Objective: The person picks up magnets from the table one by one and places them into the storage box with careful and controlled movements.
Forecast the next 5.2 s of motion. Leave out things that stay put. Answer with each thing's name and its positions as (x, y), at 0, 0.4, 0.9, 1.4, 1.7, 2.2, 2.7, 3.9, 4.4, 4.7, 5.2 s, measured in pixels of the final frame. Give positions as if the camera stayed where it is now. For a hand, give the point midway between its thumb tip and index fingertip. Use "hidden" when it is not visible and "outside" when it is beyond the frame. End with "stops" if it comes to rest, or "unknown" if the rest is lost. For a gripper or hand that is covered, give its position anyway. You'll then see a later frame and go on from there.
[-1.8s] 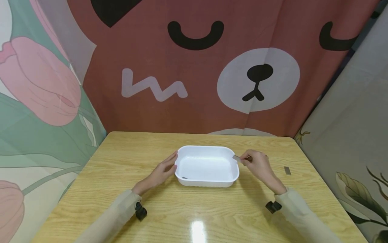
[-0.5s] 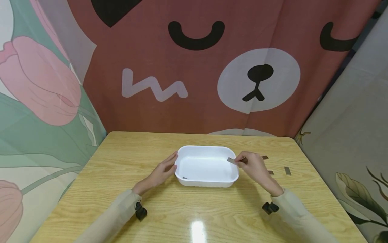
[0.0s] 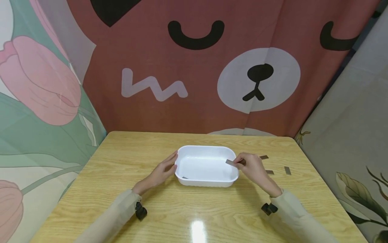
small flat rectangular silver magnet: (230, 163) (229, 164) (228, 165) (227, 168) (227, 170) (226, 172) (224, 174) (223, 179) hidden hidden hidden
right hand: (236, 164) (235, 165) (234, 167) (233, 169) (232, 170) (230, 170) (228, 173) (225, 177) stops

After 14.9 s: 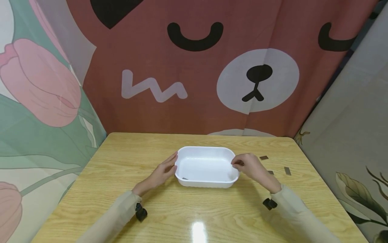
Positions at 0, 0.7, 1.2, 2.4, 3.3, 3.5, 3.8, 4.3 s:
right hand: (234, 166) (237, 166) (239, 166) (245, 168) (248, 170) (249, 170) (250, 170) (252, 171)

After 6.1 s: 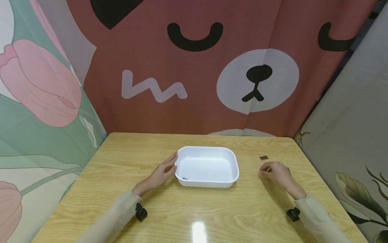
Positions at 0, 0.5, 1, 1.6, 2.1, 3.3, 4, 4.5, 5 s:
right hand: (262, 173) (267, 173) (271, 174) (269, 176) stops

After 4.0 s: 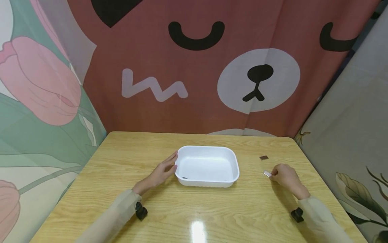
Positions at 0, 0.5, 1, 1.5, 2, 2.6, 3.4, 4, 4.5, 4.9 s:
small flat rectangular silver magnet: (267, 174) (268, 174) (267, 174) (267, 174) (267, 175) (266, 174) (265, 172) (264, 169) stops
right hand: (273, 178) (273, 178) (273, 177) (273, 178) (273, 178) (273, 178) (270, 173) (269, 171) stops

